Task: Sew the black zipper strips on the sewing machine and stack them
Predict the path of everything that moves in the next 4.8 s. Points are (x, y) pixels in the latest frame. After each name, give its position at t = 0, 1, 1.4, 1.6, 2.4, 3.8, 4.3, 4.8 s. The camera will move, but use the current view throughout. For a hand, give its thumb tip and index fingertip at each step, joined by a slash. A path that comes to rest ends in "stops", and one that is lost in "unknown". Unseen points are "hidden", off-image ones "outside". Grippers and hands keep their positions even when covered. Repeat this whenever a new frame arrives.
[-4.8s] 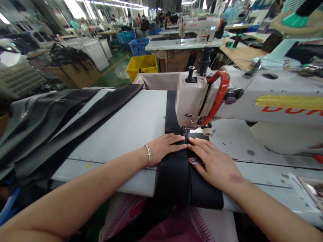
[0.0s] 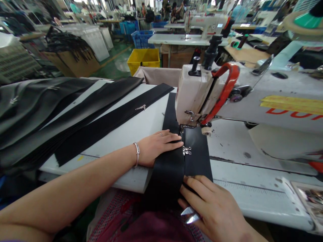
black zipper strip: (197, 160) (198, 175) (197, 176) (197, 173) (196, 171) (197, 149) (197, 145) (196, 139)
plain black fabric strip: (169, 161) (169, 163) (168, 165) (169, 164) (170, 163) (171, 137) (171, 129) (171, 124)
metal thread snips: (190, 215) (191, 141) (191, 141) hidden hidden (190, 204) (192, 195) (190, 172)
left hand: (166, 164)/(184, 145) (164, 166)/(187, 156) (165, 167)/(186, 156) (166, 167)/(186, 156) (170, 170)/(187, 158) (162, 167)/(185, 151) (166, 170)/(185, 151) (173, 161)/(183, 153)
right hand: (187, 202)/(178, 188) (187, 142)/(190, 142) (188, 140)/(192, 141) (189, 134)/(195, 135) (187, 133)/(192, 133) (192, 192)/(182, 185) (195, 185)/(182, 176) (192, 165)/(183, 159)

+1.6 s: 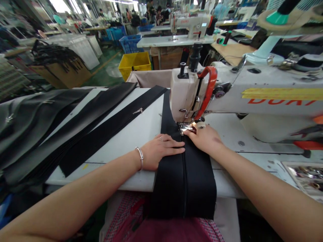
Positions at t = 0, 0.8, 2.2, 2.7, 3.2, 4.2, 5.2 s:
black zipper strip: (198, 166) (197, 164) (195, 144) (194, 140) (193, 135) (187, 125) hidden
plain black fabric strip: (171, 160) (172, 158) (170, 135) (169, 128) (169, 123) (167, 116) (166, 110)
black zipper strip: (117, 124) (117, 124) (117, 124) (117, 124) (117, 124) (117, 124) (124, 156)
metal thread snips: hidden hidden (194, 194) (195, 186) (191, 166) hidden (159, 196)
left hand: (168, 164)/(186, 152) (173, 166)/(187, 153) (165, 164)/(185, 146) (169, 167)/(184, 147) (174, 157)/(183, 149) (176, 138)/(180, 134) (141, 136)/(141, 132)
right hand: (186, 131)/(192, 131) (184, 130)/(189, 130) (195, 183)/(185, 178) (197, 177)/(185, 170) (192, 159)/(183, 154) (187, 138)/(182, 132) (154, 192)/(150, 184)

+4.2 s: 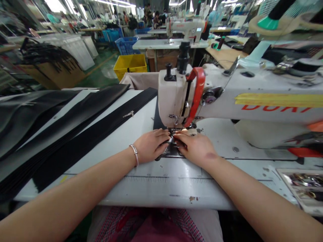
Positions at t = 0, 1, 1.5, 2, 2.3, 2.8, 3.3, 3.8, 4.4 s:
black zipper strip: (101, 131) (108, 167) (169, 167) (199, 196) (208, 195) (189, 193) (191, 188) (189, 185) (189, 183)
plain black fabric strip: hidden hidden hidden (54, 131) (99, 180) (140, 184) (162, 183) stops
metal thread snips: hidden (145, 215) (189, 157) (198, 194) (207, 178) (182, 165) (184, 164) stops
left hand: (168, 145)/(172, 140) (130, 143)/(131, 137) (118, 152)/(121, 149) (66, 130)/(64, 134) (90, 190)/(104, 164) (123, 194)/(141, 173) (160, 169)/(174, 154) (156, 169)/(175, 156) (159, 168)/(176, 155)
right hand: (180, 144)/(175, 138) (140, 211)/(136, 200) (190, 157)/(191, 146) (189, 190)/(190, 185) (199, 173)/(198, 164) (181, 162)/(174, 151) (183, 164)/(177, 154) stops

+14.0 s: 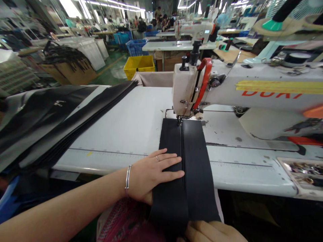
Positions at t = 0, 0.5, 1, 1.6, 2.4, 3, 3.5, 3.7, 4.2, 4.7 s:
black zipper strip: hidden hidden (195, 155) (194, 147) (194, 141) (197, 160) (196, 159) (197, 157) (196, 158) (195, 143)
plain black fabric strip: (170, 180) (170, 169) (171, 157) (171, 150) (170, 146) (169, 153) (171, 152) (171, 153) (169, 155) (170, 143)
metal thread snips: hidden hidden hidden (193, 192) (194, 183) (188, 146) hidden hidden hidden (195, 201)
left hand: (157, 203)/(183, 175) (159, 191)/(182, 164) (164, 167)/(183, 147) (165, 161)/(183, 140) (167, 157)/(182, 138) (166, 164)/(185, 150) (167, 166)/(187, 150) (169, 165)/(187, 151) (168, 164)/(186, 149) (164, 161)/(183, 143)

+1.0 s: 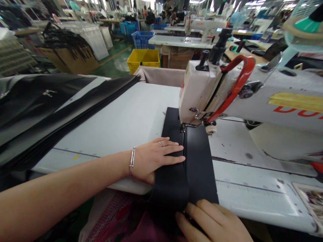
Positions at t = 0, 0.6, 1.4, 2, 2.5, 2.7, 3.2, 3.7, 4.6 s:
black zipper strip: (200, 175) (200, 163) (199, 156) (200, 176) (198, 173) (199, 171) (198, 172) (200, 159) (198, 146)
plain black fabric strip: (171, 171) (171, 162) (170, 158) (169, 165) (171, 166) (171, 166) (168, 168) (171, 153) (173, 130)
metal thread snips: hidden (195, 224) (197, 212) (191, 158) hidden hidden hidden (197, 237) (198, 205)
left hand: (161, 183)/(186, 160) (164, 174)/(186, 152) (166, 170)/(185, 150) (163, 179)/(187, 164) (165, 181)/(190, 165) (167, 181)/(190, 167) (167, 179)/(189, 163) (162, 174)/(186, 155) (175, 175)/(187, 156)
right hand: (194, 218)/(179, 214) (189, 205)/(183, 197) (193, 191)/(183, 188) (192, 152)/(190, 152) (189, 131)/(195, 131) (189, 130)/(194, 130) (193, 125)/(195, 123) (192, 218)/(183, 197) (195, 189)/(183, 178)

